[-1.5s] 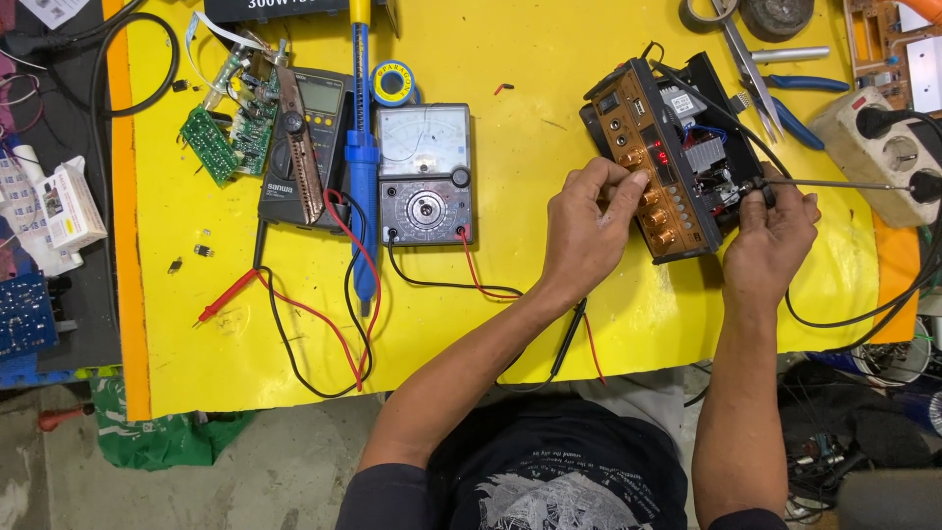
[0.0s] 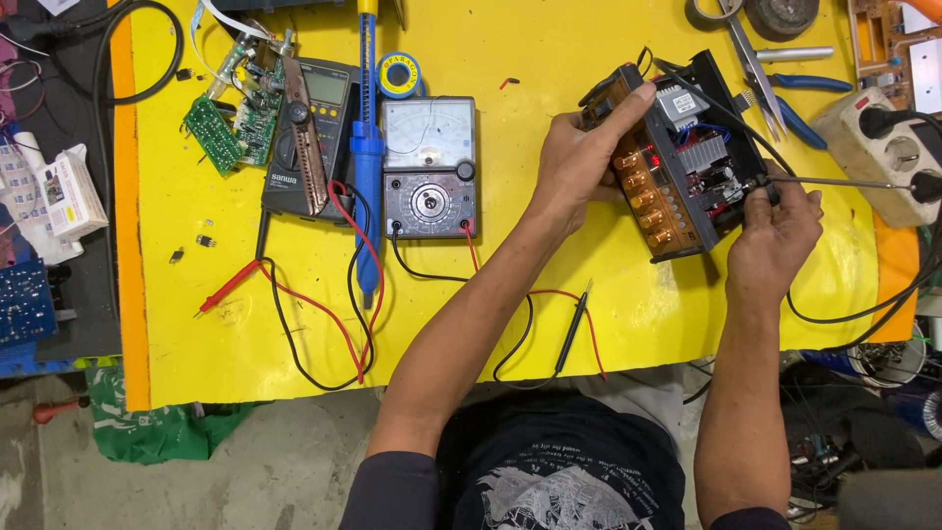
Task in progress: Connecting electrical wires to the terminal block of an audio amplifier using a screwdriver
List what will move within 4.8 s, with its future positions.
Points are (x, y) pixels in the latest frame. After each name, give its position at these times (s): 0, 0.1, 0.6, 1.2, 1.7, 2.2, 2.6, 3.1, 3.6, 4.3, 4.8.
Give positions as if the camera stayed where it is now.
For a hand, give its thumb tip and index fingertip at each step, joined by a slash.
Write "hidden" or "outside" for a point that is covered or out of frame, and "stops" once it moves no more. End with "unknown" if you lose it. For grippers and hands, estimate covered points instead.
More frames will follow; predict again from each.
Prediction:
left hand: (649, 92)/(642, 128) (652, 93)/(641, 129) (679, 93)/(646, 129) (617, 107)/(613, 124) (616, 131)/(603, 117) (613, 117)/(608, 138) (611, 117)/(593, 92) (613, 120)/(617, 84) (613, 120)/(614, 98) (616, 126)/(612, 83) (619, 131)/(608, 83)

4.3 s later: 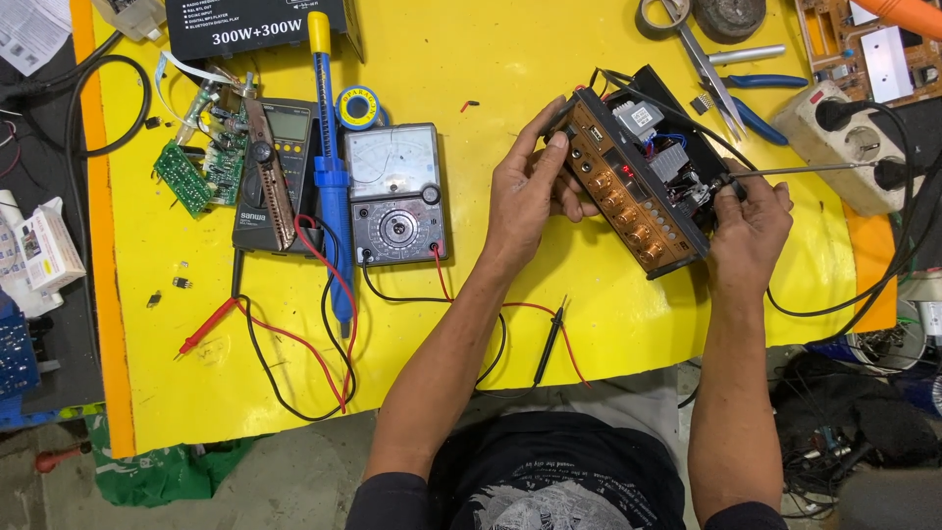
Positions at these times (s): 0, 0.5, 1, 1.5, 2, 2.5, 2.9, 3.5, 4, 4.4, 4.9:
small open audio amplifier with copper front panel: (640, 168) (640, 168) (640, 169) (639, 170) (638, 170) (635, 171) (628, 174) (623, 174) stops
left hand: (565, 142)/(560, 100) (568, 146)/(557, 100) (571, 149)/(553, 100) (572, 152)/(553, 102) (572, 151)/(555, 104) (563, 153)/(540, 108) (577, 167)/(526, 133) (573, 166)/(537, 141) stops
right hand: (724, 191)/(730, 159) (724, 192)/(728, 161) (723, 192)/(729, 159) (724, 192)/(728, 162) (723, 193)/(728, 162) (722, 194)/(724, 163) (717, 197)/(722, 168) (707, 244)/(692, 207) (689, 235)/(640, 185) (689, 234)/(641, 184) (683, 229)/(640, 183)

